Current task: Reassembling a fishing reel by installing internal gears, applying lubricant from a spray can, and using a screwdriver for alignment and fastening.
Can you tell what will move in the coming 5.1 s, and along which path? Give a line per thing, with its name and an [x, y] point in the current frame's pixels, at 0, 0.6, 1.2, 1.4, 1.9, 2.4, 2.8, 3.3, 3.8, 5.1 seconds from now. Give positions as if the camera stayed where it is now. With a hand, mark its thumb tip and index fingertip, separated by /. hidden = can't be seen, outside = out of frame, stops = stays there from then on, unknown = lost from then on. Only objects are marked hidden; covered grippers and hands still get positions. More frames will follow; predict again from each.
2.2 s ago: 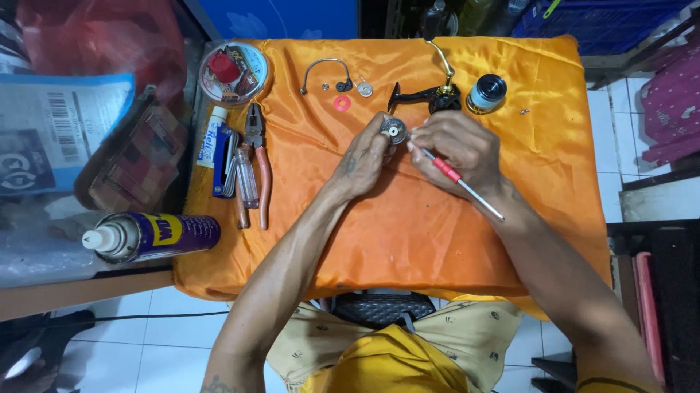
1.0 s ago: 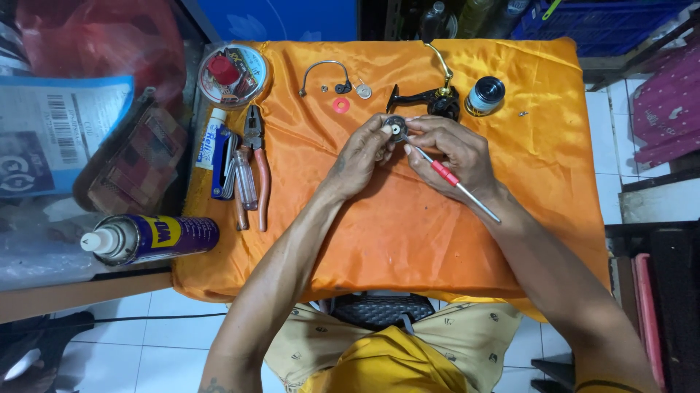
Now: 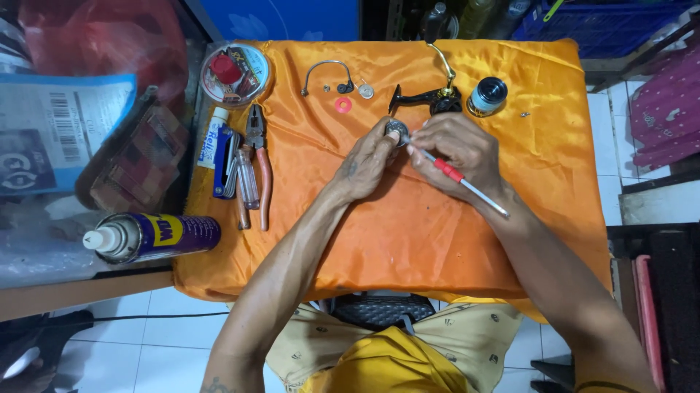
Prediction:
round metal reel gear: [397, 132] [399, 135] [395, 125] [389, 119] [400, 127] [394, 125] [397, 131] stops
thin screwdriver with red grip: [453, 175] [457, 174] [429, 205] [436, 204] [459, 176] [448, 179] [449, 177] stops
left hand: [396, 135]/[404, 142] [398, 136]/[402, 145] [393, 126]/[407, 129] [385, 122]/[397, 126] [399, 127]/[407, 136] [390, 123]/[409, 124] [393, 128]/[412, 130] stops
right hand: [408, 152]/[413, 149] [411, 150]/[417, 151] [385, 181]/[390, 178] [389, 184]/[395, 180] [411, 146]/[418, 141] [407, 151]/[409, 148] [409, 154]/[413, 150] [413, 154]/[415, 149] stops

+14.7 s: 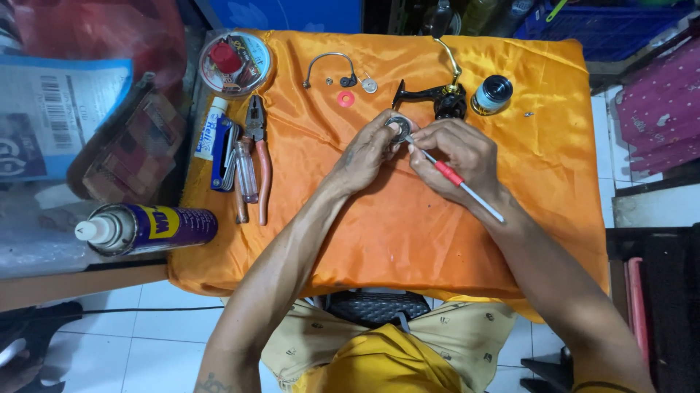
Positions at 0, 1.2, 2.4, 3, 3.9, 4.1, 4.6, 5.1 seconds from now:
thin screwdriver with red grip: [453, 177] [452, 177] [463, 166] [459, 171] [471, 161] [466, 164] [467, 167] [464, 169]
left hand: [396, 126]/[411, 130] [395, 124]/[413, 125] [394, 122]/[411, 127] [393, 125]/[414, 122] [398, 122]/[419, 115] [396, 123]/[418, 116] [396, 124]/[417, 119] [396, 123]/[415, 121]
right hand: [410, 148]/[419, 148] [410, 151]/[419, 152] [411, 141]/[421, 140] [410, 145]/[420, 146] [419, 133]/[432, 136] [417, 136]/[429, 140] [418, 136]/[429, 139] [414, 143]/[425, 143]

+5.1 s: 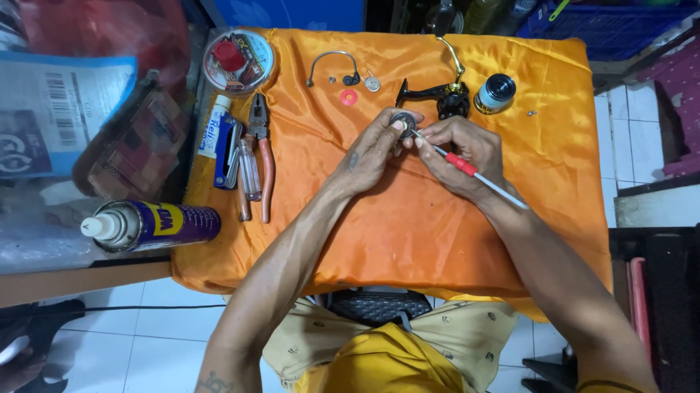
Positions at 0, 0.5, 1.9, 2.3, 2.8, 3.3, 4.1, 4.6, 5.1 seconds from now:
left hand: [399, 122]/[419, 121] [398, 123]/[419, 119] [403, 123]/[421, 122] [403, 118]/[415, 128] [401, 119]/[408, 125] [402, 126]/[414, 126] [404, 130]/[415, 130] [411, 132]/[418, 134] [404, 130]/[417, 133]

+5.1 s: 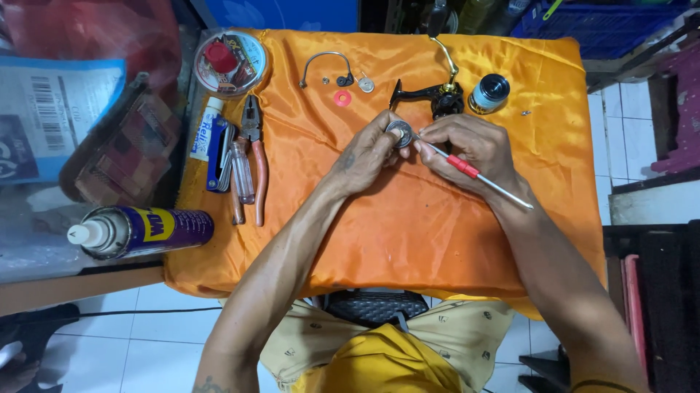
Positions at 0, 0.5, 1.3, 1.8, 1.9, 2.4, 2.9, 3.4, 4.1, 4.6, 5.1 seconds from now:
round metal reel gear: [399, 134] [400, 131] [401, 131] [401, 130] [400, 130] [399, 131] [399, 131] [380, 108] [374, 97] [380, 103] [399, 114]
thin screwdriver with red grip: [469, 170] [454, 179] [459, 173] [464, 170] [462, 170] [457, 174] [458, 172] [449, 190] [390, 202] stops
crumpled white tissue wad: hidden hidden hidden hidden hidden hidden hidden [377, 138] [379, 150] [380, 215] [432, 117]
left hand: [398, 132]/[411, 135] [397, 130]/[413, 130] [400, 131]/[411, 133] [398, 130]/[409, 133] [397, 130]/[409, 133] [397, 131]/[409, 133] [396, 132]/[407, 135] [376, 109]/[393, 101] [367, 100]/[383, 87] [374, 103]/[389, 92] [397, 117]/[406, 109]
right hand: [418, 145]/[425, 143] [415, 149]/[422, 147] [411, 151]/[420, 149] [414, 147]/[424, 147] [414, 147]/[422, 147] [409, 152]/[415, 151] [411, 145]/[417, 145] [408, 159]/[411, 162] [401, 173]/[406, 170] [374, 232]/[374, 196] [427, 124]/[434, 99]

